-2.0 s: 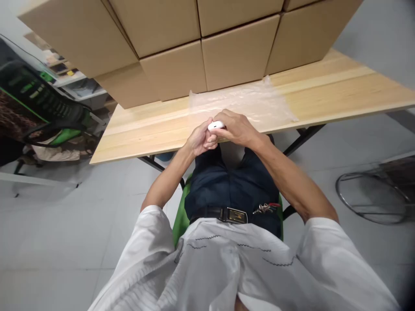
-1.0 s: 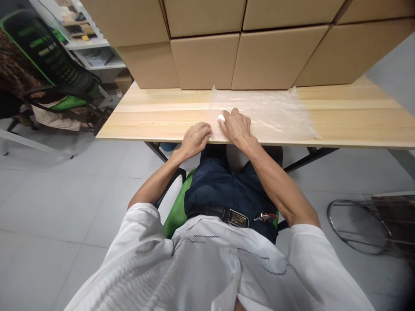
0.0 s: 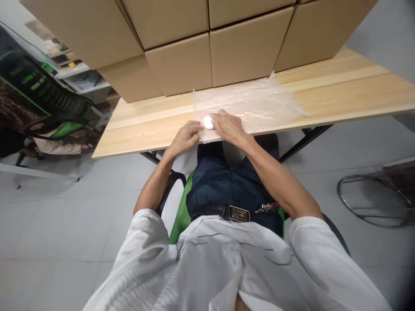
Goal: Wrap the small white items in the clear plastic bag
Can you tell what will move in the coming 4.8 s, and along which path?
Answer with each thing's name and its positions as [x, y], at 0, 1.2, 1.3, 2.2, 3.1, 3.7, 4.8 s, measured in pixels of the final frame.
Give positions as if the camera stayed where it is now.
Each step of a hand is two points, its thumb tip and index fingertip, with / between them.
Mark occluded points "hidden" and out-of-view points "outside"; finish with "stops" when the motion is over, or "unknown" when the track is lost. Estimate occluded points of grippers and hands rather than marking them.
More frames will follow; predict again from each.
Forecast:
small white oval case: [209, 123] [207, 123] [206, 123] [219, 123] [212, 128] [214, 128] [231, 128]
clear plastic bag: [246, 108] [246, 106] [246, 106] [247, 105] [248, 105] [248, 107] [255, 105]
left hand: [195, 137]/[203, 131] [200, 135]/[201, 137] [200, 134]/[201, 135] [218, 124]/[218, 126] [221, 134]/[216, 129] [212, 127]/[214, 125] [233, 124]/[234, 127]
right hand: [212, 121]/[209, 121] [212, 122]/[207, 121] [212, 122]/[207, 121] [220, 122]/[218, 129] [214, 136]/[217, 136] [224, 132]/[218, 133] [244, 122]/[238, 119]

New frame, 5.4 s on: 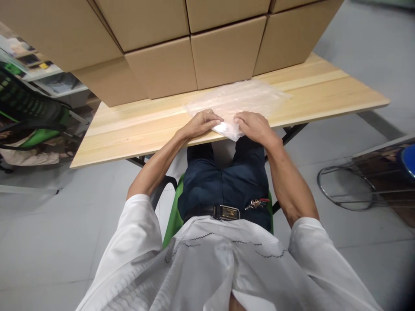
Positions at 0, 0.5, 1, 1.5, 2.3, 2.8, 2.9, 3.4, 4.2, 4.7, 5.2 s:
clear plastic bag: [237, 105] [237, 106] [231, 109] [225, 109] [205, 106] [204, 105] [205, 105] [205, 105] [206, 105] [205, 108] [210, 107]
left hand: [223, 123]/[223, 127] [221, 123]/[220, 121] [202, 105]/[196, 97] [197, 109]/[198, 111] [179, 110]/[169, 96] [213, 137]/[213, 122] [213, 135]/[213, 125] [213, 134]/[213, 126] [211, 128]/[216, 118] [214, 138]/[219, 135] [203, 141]/[212, 137]
right hand: [235, 119]/[231, 122] [211, 128]/[213, 123] [215, 137]/[209, 128] [216, 140]/[210, 132] [212, 130]/[207, 121] [213, 124]/[208, 128] [214, 122]/[211, 128] [215, 129]/[216, 129] [219, 126]/[219, 128] [217, 129]/[216, 129] [213, 134]/[207, 131]

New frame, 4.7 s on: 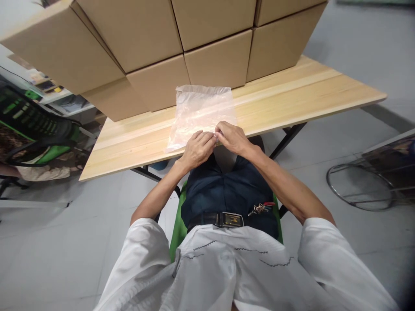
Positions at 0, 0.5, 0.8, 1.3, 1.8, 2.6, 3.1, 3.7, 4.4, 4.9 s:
small white oval case: [215, 136] [211, 137] [203, 139] hidden hidden [197, 130] [198, 127] [199, 128] [194, 130] [203, 132]
clear plastic bag: [203, 116] [207, 115] [206, 114] [205, 116] [221, 119] [228, 120] [232, 117] stops
left hand: [213, 144]/[218, 140] [203, 148]/[212, 143] [195, 147]/[204, 140] [208, 145]/[211, 135] [210, 137]/[211, 141] [197, 137]/[201, 122] [191, 140]/[198, 123] [193, 134]/[198, 126] [186, 141]/[196, 129] [186, 143]/[195, 130]
right hand: [216, 135]/[214, 135] [212, 141]/[206, 138] [202, 142]/[197, 138] [229, 97]/[233, 97] [257, 105]/[254, 104] [226, 119]/[223, 109] [230, 120]/[231, 112] [205, 141]/[197, 142] [194, 134]/[191, 128] [196, 125]/[203, 122]

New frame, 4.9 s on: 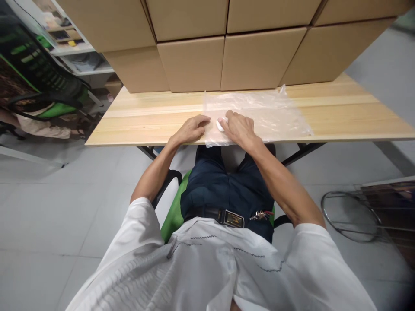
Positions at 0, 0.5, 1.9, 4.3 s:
clear plastic bag: [256, 117] [256, 117] [265, 115] [266, 117]
left hand: [201, 133]/[212, 121] [208, 144]/[213, 130] [223, 117]/[226, 119] [227, 129]/[233, 130]
right hand: [217, 117]/[223, 115] [224, 121]/[220, 119] [227, 121]/[224, 118] [223, 74]/[223, 82]

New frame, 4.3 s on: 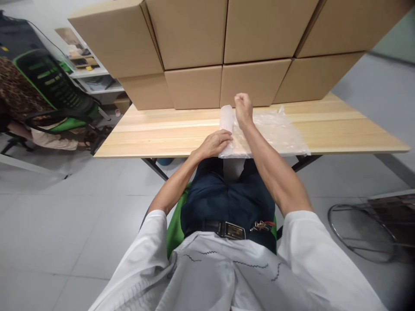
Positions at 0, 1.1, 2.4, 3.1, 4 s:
small white oval case: hidden [224, 139] [225, 143] [233, 144] [233, 140]
left hand: [227, 142]/[233, 143] [229, 147]/[226, 125] [224, 139]/[228, 141] stops
right hand: [222, 95]/[223, 101] [225, 142]/[219, 131] [229, 148]/[223, 140] [241, 147]/[231, 144] [239, 140]/[234, 137]

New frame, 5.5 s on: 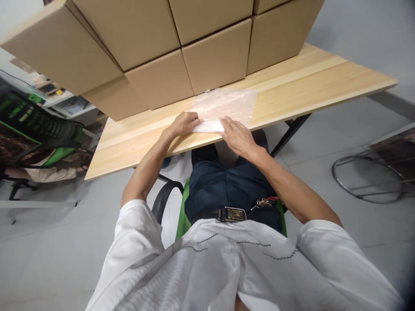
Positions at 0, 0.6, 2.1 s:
left hand: [201, 121]/[195, 126] [185, 126]/[181, 127] [197, 129]/[198, 115]

